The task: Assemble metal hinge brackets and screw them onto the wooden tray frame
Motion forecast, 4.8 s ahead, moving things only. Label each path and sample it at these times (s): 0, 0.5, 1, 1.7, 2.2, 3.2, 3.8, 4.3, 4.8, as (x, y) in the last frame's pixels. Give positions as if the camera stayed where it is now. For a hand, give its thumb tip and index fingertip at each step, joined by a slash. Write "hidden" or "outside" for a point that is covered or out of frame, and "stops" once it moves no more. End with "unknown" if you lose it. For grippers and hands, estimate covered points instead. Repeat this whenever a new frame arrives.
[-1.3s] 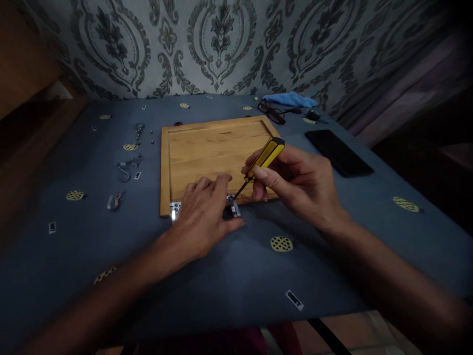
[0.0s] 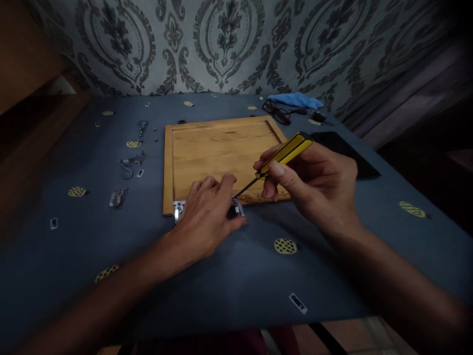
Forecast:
yellow and black screwdriver: (274, 164) (261, 158) (242, 155) (255, 156) (256, 158) (258, 157) (258, 158) (263, 155) (259, 158)
right hand: (263, 163)/(263, 160) (245, 165)/(254, 167) (232, 159)/(232, 155) (246, 160)/(236, 153) (248, 160)/(238, 148) (252, 160)/(242, 145) (238, 173)/(251, 162) (239, 160)/(257, 158) (242, 168)/(251, 159)

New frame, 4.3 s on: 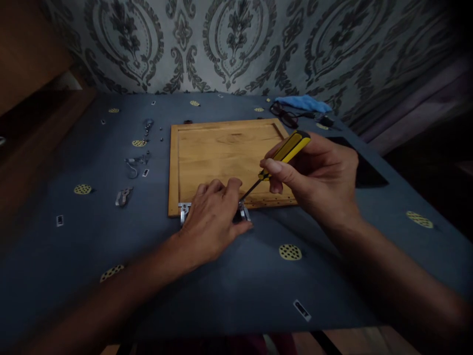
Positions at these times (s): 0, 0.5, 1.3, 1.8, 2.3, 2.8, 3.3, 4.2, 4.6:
right hand: (252, 167)/(269, 165) (255, 176)/(263, 166) (261, 176)/(261, 166) (263, 172)/(260, 161) (259, 170)/(279, 167) (269, 164)/(266, 161) (262, 169)/(264, 166) (265, 181)/(262, 167) (252, 185)/(266, 179)

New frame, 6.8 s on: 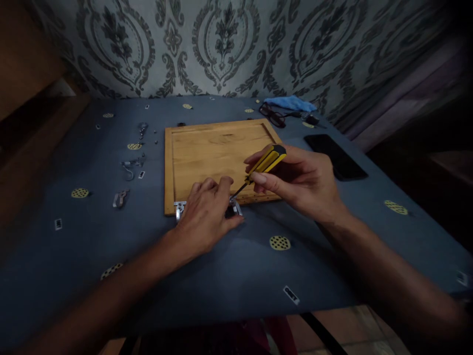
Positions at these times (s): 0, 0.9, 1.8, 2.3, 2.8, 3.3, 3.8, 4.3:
yellow and black screwdriver: (259, 169) (248, 165) (250, 160) (241, 157) (263, 158) (259, 163) (254, 166) (240, 161)
right hand: (243, 183)/(244, 166) (234, 178)/(236, 171) (242, 168)/(238, 161) (224, 166)/(241, 164) (247, 158)/(259, 162) (244, 164)/(256, 167) (243, 173)/(235, 164) (224, 170)/(239, 172)

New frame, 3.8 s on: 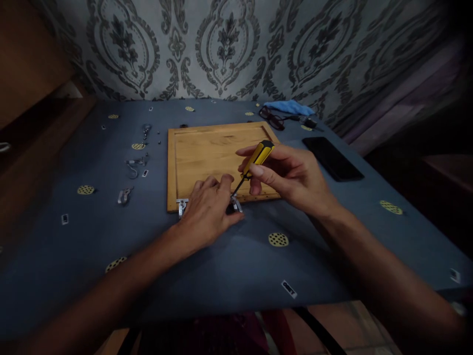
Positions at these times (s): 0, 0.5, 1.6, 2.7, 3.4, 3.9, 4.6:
yellow and black screwdriver: (253, 164) (240, 158) (258, 162) (248, 161) (263, 154) (254, 160) (250, 162)
right hand: (243, 169)/(236, 162) (225, 167)/(239, 170) (243, 166)/(252, 166) (228, 170)/(250, 170) (249, 157)/(259, 160) (239, 168)/(251, 167) (236, 173)/(243, 172)

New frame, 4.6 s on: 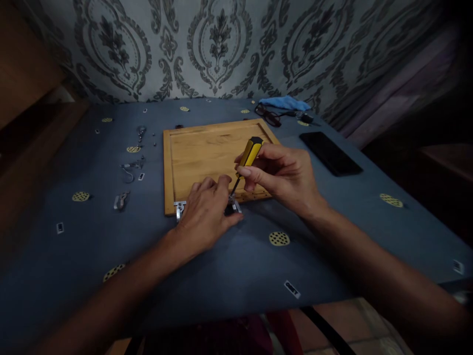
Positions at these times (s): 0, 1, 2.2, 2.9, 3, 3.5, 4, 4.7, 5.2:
yellow and black screwdriver: (246, 162) (260, 158) (253, 165) (247, 159) (249, 161) (256, 165) (252, 166) (249, 162) (257, 164)
right hand: (232, 174)/(240, 172) (248, 158)/(251, 162) (241, 178)/(241, 168) (225, 171)/(245, 167) (228, 168)/(249, 166) (233, 174)/(252, 172) (239, 178)/(236, 169) (228, 174)/(248, 171) (234, 172)/(252, 169)

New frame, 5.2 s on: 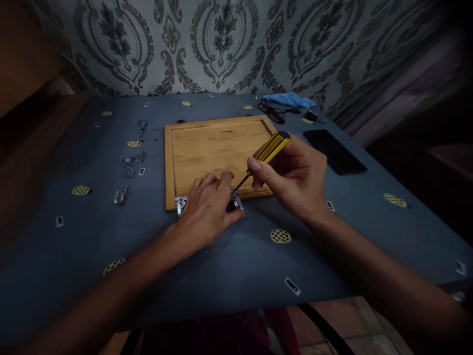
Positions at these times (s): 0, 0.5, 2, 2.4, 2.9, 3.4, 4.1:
right hand: (239, 167)/(256, 165) (236, 173)/(247, 165) (241, 166)/(259, 169) (238, 173)/(248, 166) (238, 175)/(245, 167) (235, 176)/(252, 171) (244, 164)/(259, 165)

